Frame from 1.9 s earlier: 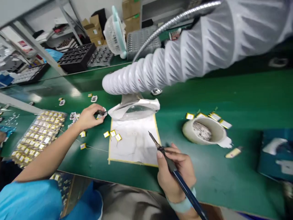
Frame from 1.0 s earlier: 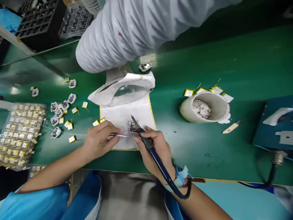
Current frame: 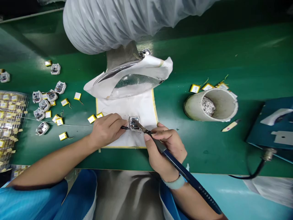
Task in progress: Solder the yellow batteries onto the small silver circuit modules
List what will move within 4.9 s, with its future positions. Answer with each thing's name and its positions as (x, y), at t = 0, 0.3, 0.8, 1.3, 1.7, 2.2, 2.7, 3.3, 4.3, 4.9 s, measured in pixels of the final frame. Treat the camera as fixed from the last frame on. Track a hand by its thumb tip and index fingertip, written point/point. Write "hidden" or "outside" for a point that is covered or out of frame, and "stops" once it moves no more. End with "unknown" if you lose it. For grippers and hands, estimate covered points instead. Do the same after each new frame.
dark metal tweezers: (125, 128) (125, 128) (118, 148) (95, 111) (118, 119) (114, 116) (110, 113) (115, 115) (111, 114) (115, 113)
small yellow battery: (106, 121) (106, 121) (106, 121) (107, 119) (121, 125) (123, 124) stops
thin solder wire: (78, 125) (78, 125) (73, 134) hidden hidden hidden (76, 136) stops
left hand: (124, 123)/(125, 124) (123, 123)/(125, 125) (117, 136)/(117, 133) (101, 119)/(98, 114) (120, 125)/(118, 124) (123, 116)/(128, 111) (128, 118)/(124, 122) (129, 118)/(127, 120) (128, 120)/(125, 122) (130, 117)/(125, 121)
right hand: (145, 133)/(152, 139) (144, 134)/(151, 139) (147, 134)/(152, 139) (151, 135)/(157, 139) (153, 135)/(158, 140) (148, 133)/(155, 139) (147, 134)/(155, 139) (145, 135)/(152, 141) (146, 135)/(154, 140) (144, 134)/(151, 139)

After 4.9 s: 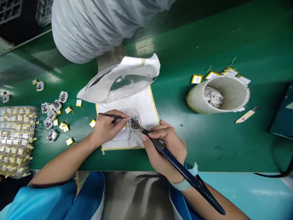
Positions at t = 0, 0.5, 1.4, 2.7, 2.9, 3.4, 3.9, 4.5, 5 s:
blue soldering iron: (172, 160) (176, 160) (174, 159) (183, 161) (176, 149) (163, 137) (165, 145) (177, 159) (288, 202)
dark metal tweezers: (114, 116) (110, 115) (112, 110) (139, 131) (111, 136) (88, 75) (82, 88) (73, 106) (132, 122)
silver circuit module: (134, 123) (134, 123) (134, 123) (132, 125) (105, 137) (47, 77) stops
silver circuit module: (130, 53) (130, 53) (130, 53) (130, 53) (130, 53) (98, 73) (83, 83) (78, 105) (132, 121)
small yellow battery: (125, 127) (123, 127) (122, 127) hidden hidden (45, 72) stops
left hand: (129, 118)/(125, 122) (127, 119)/(126, 119) (129, 114)/(125, 115) (133, 132)/(135, 124) (112, 135)/(113, 125) (90, 79)/(88, 73) (82, 94)/(81, 83) (84, 109)/(82, 98) (132, 127)/(134, 115)
right hand: (144, 134)/(150, 139) (146, 134)/(153, 138) (146, 133)/(152, 138) (156, 135)/(165, 139) (156, 135)/(166, 139) (153, 134)/(161, 137) (150, 139)/(158, 138) (152, 138)/(158, 138) (228, 147)/(258, 158)

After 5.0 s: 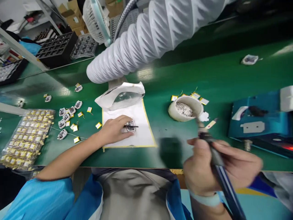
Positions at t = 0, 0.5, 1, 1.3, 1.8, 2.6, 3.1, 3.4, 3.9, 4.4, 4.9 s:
blue soldering iron: (219, 168) (156, 146) (148, 146) (150, 145) (151, 145) (151, 145) (153, 145) (150, 146) (160, 149) stops
dark metal tweezers: (130, 126) (125, 128) (126, 130) (126, 131) (129, 135) (127, 130) (123, 131) (117, 140) (125, 137) (124, 133) (124, 133)
left hand: (130, 131)/(132, 121) (127, 128)/(129, 127) (125, 130)/(128, 129) (125, 130)/(129, 129) (126, 133)/(129, 131) (127, 131)/(128, 131) (124, 133)/(128, 131) (117, 136)/(121, 136) (123, 131)/(124, 131) (123, 128)/(124, 128) (123, 128)/(124, 129)
right hand: (188, 138)/(204, 143) (144, 131)/(148, 129) (135, 132)/(139, 129) (136, 132)/(142, 129) (136, 132)/(141, 129) (136, 131)/(141, 128) (138, 132)/(143, 128) (135, 134)/(141, 131) (141, 133)/(147, 136) (140, 134)/(144, 136) (140, 134)/(144, 137)

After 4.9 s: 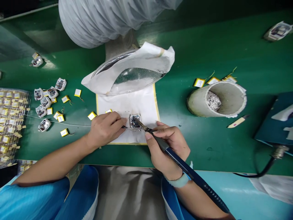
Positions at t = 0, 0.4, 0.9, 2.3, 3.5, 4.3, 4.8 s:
blue soldering iron: (176, 159) (174, 158) (186, 162) (180, 157) (171, 154) (174, 155) (170, 155)
dark metal tweezers: (125, 127) (125, 127) (130, 129) (112, 110) (112, 111) (109, 110) (111, 111)
small yellow battery: (108, 111) (108, 111) (108, 111) (108, 111) (119, 118) (121, 120) (119, 117)
thin solder wire: (78, 125) (78, 125) (78, 132) stops
left hand: (123, 121)/(124, 122) (124, 121)/(125, 122) (134, 134)/(134, 124) (118, 111)/(123, 106) (129, 112)/(130, 111) (126, 112)/(125, 111) (128, 112)/(128, 112)
right hand: (147, 132)/(154, 137) (146, 132)/(152, 137) (156, 133)/(167, 137) (154, 131)/(160, 133) (144, 129)/(152, 133) (145, 129)/(153, 132) (144, 129)/(150, 132)

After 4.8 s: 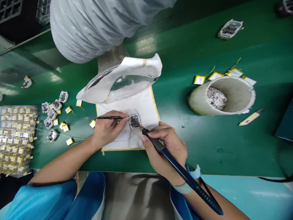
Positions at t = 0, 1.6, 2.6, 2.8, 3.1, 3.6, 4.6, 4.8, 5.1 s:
blue soldering iron: (172, 161) (170, 159) (172, 141) (169, 138) (168, 141) (180, 160) (181, 162) (178, 161) (177, 160)
dark metal tweezers: (111, 118) (113, 114) (110, 133) (75, 98) (64, 101) (116, 127) (123, 129) (125, 129) (126, 129)
silver circuit module: (134, 122) (134, 122) (100, 135) (68, 97) (55, 87) stops
silver circuit module: (63, 97) (63, 97) (63, 97) (64, 99) (65, 102) (115, 125) (135, 123) stops
small yellow battery: (119, 123) (116, 123) (71, 95) (62, 89) (50, 82) stops
thin solder wire: (80, 138) (80, 138) (80, 138) (80, 138) (80, 138) (79, 137) (77, 133) (78, 131) (79, 131)
left hand: (127, 118)/(127, 117) (128, 116)/(125, 119) (111, 134)/(113, 123) (79, 103)/(77, 94) (61, 108)/(69, 97) (111, 131)/(118, 120) (121, 124)/(122, 124) stops
right hand: (143, 134)/(150, 138) (143, 133)/(150, 138) (155, 134)/(163, 137) (152, 135)/(161, 136) (152, 137)/(161, 135) (155, 137)/(163, 136) (147, 133)/(154, 138) stops

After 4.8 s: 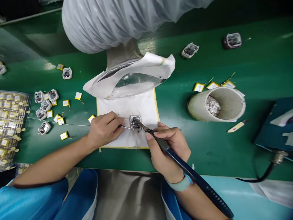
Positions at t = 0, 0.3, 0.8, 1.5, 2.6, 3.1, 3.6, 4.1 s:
blue soldering iron: (178, 160) (176, 160) (175, 160) (172, 154) (174, 157) (180, 162) (175, 159) (176, 162)
dark metal tweezers: (125, 127) (126, 127) (126, 127) (74, 95) (111, 120) (111, 121) (110, 113) (112, 113)
small yellow battery: (78, 96) (78, 96) (78, 96) (79, 97) (119, 121) (123, 126) stops
thin solder wire: (78, 125) (79, 124) (78, 125) (80, 133) stops
left hand: (121, 120)/(123, 121) (122, 121)/(123, 122) (121, 122)/(123, 123) (77, 100)/(79, 95) (123, 124)/(121, 123) (115, 121)/(125, 113) (126, 116)/(125, 114) (127, 117)/(126, 117)

